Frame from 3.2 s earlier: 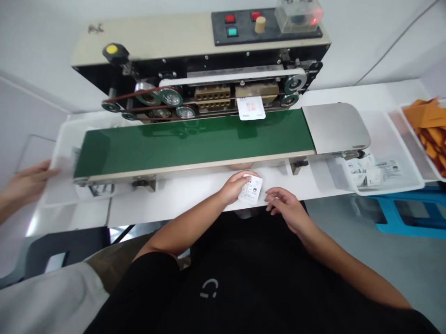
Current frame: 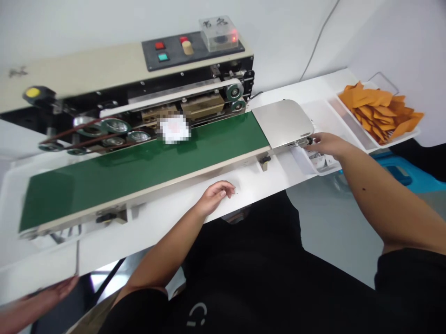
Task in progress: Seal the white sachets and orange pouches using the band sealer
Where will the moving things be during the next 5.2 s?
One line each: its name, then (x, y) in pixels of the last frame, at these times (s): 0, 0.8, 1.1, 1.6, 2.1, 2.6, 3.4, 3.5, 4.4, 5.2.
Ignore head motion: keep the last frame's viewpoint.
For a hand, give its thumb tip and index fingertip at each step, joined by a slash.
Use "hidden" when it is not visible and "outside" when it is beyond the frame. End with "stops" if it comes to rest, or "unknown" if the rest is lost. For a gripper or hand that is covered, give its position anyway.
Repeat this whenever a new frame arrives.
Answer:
stack of white sachets: hidden hidden hidden hidden hidden (320, 150) (241, 199) (237, 202) (223, 213) (223, 209)
white sachet: hidden hidden hidden hidden hidden hidden hidden hidden (260, 120) (233, 114)
left hand: (225, 193)/(232, 189) (227, 194)/(233, 190) (227, 193)/(233, 189) (228, 193)/(233, 189) (253, 206)/(254, 203) (313, 165)/(297, 142) (229, 197)/(233, 189) (226, 200)/(230, 192) (216, 209)/(216, 203) (217, 205)/(217, 201)

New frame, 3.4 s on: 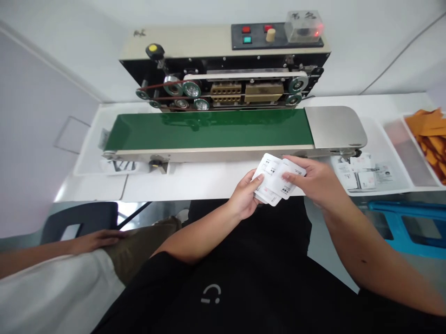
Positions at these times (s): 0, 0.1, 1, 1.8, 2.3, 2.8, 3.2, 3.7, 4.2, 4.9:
stack of white sachets: (273, 180) (269, 182) (249, 189) (251, 186) (256, 177) (263, 176) (256, 175) (250, 172) stops
white sachet: hidden hidden (323, 109) (293, 99) (265, 102) stops
white sachet: hidden hidden hidden hidden hidden hidden (280, 164) (271, 155) (317, 104) (299, 94)
left hand: (264, 174)/(266, 171) (261, 176)/(261, 173) (246, 182)/(244, 180) (248, 180)/(245, 178) (253, 170)/(250, 171) (254, 169)/(258, 172) (265, 179)/(259, 173) (261, 179)/(254, 171) (253, 177)/(249, 173) (252, 174)/(248, 171)
right hand: (280, 174)/(280, 160) (277, 176)/(273, 166) (320, 122)/(327, 118) (298, 106)/(303, 105) (273, 180)/(274, 173) (274, 184)/(272, 176) (276, 178)/(275, 176) (271, 173)/(272, 172) (319, 122)/(321, 116) (307, 102)/(308, 97)

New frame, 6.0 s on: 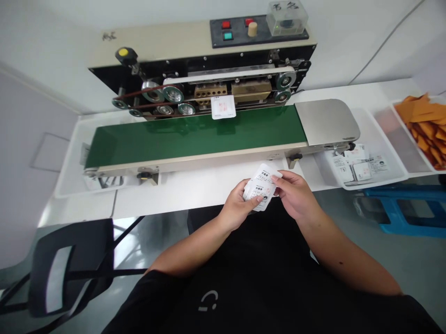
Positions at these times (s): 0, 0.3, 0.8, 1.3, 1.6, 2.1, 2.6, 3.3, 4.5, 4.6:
stack of white sachets: (261, 187) (265, 201) (264, 216) (257, 206) (255, 203) (253, 201) (247, 182) (248, 179) (246, 177) (245, 177)
white sachet: hidden (277, 180) (287, 174) (319, 102) (306, 98) (284, 97) (132, 111) stops
white sachet: hidden hidden hidden hidden hidden hidden hidden (269, 176) (313, 99) (309, 98)
left hand: (264, 197)/(258, 184) (264, 206)/(266, 194) (259, 215)/(266, 208) (255, 207)/(257, 200) (253, 204)/(254, 197) (251, 202)/(252, 196) (250, 181)/(246, 174) (253, 178)/(252, 174) (247, 176)/(242, 174) (246, 177)/(242, 174)
right hand: (269, 176)/(270, 180) (282, 194)/(267, 181) (292, 173)/(285, 171) (316, 110)/(321, 107) (304, 105)/(308, 104) (289, 100)/(292, 99) (271, 176)/(269, 166) (273, 174)/(272, 174) (310, 108)/(310, 106) (307, 105)/(309, 105)

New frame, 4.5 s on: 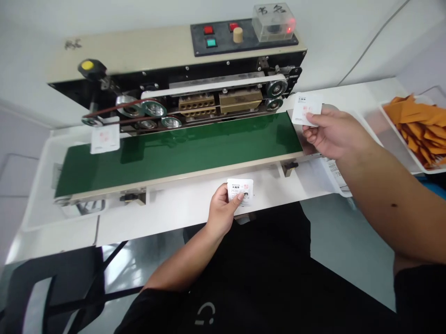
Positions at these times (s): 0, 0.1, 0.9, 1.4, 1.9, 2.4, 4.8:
stack of white sachets: (241, 193) (241, 193) (240, 193) (258, 195) (267, 205) (277, 198) (193, 124)
white sachet: (307, 109) (302, 108) (265, 111) (265, 111) (265, 111) (265, 111) hidden
left hand: (242, 194)/(237, 189) (242, 194)/(237, 189) (242, 193)/(238, 189) (257, 200)/(252, 198) (267, 224)/(257, 220) (258, 213)/(260, 202) (256, 212)/(258, 211)
right hand: (304, 119)/(304, 116) (301, 115)/(303, 116) (292, 108)/(294, 114) (287, 197)/(274, 199) (301, 203)/(286, 201) (289, 204)/(290, 199) (346, 155)/(337, 147)

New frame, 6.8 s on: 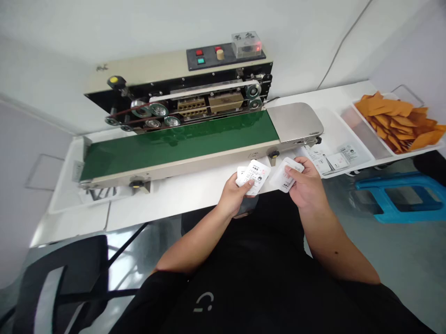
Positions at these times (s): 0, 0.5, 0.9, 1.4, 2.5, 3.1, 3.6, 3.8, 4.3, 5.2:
stack of white sachets: (253, 176) (232, 181) (228, 180) (225, 176) (238, 182) (237, 180) (229, 175) (228, 174) (227, 174) (234, 184)
white sachet: (288, 174) (270, 170) (276, 109) (256, 101) (141, 117) (141, 117) (141, 117) (141, 117) (141, 117) hidden
white sachet: hidden hidden hidden hidden (252, 174) (286, 138) (274, 105) (267, 105) (107, 139) (107, 139)
left hand: (255, 179)/(250, 175) (233, 184)/(230, 180) (229, 182)/(226, 179) (224, 177)/(223, 175) (245, 185)/(238, 176) (239, 183)/(233, 178) (231, 177)/(226, 174) (229, 175)/(224, 173) (228, 175)/(224, 172) (242, 185)/(235, 180)
right hand: (284, 167)/(293, 163) (281, 173)/(280, 164) (283, 120)/(284, 115) (265, 112)/(266, 106) (254, 171)/(258, 170) (292, 137)/(286, 142) (279, 109)/(281, 105) (270, 106)/(272, 104) (277, 111)/(277, 111) (267, 163)/(267, 165)

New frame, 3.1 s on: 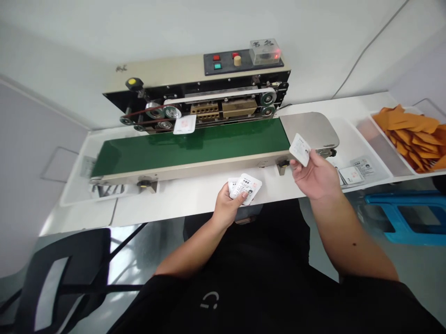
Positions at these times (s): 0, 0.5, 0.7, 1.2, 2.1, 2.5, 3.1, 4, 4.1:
stack of white sachets: (245, 188) (237, 183) (236, 181) (235, 181) (241, 192) (237, 190) (229, 184) stops
white sachet: (300, 149) (290, 113) (281, 113) (121, 139) stops
white sachet: hidden hidden hidden hidden (273, 178) (284, 168) (294, 119) (247, 116) (247, 116)
left hand: (247, 192)/(241, 185) (239, 185)/(234, 181) (237, 183)/(232, 179) (236, 182)/(232, 178) (250, 194)/(243, 187) (246, 191)/(239, 185) (236, 184)/(231, 181) (230, 180)/(230, 178) (231, 179)/(232, 177)
right hand: (307, 149)/(299, 153) (294, 118)/(297, 114) (284, 114)/(287, 112) (292, 121)/(293, 120) (278, 174)/(277, 175) (279, 174)/(283, 166) (297, 122)/(298, 116) (283, 138)/(288, 135) (278, 152)/(282, 148)

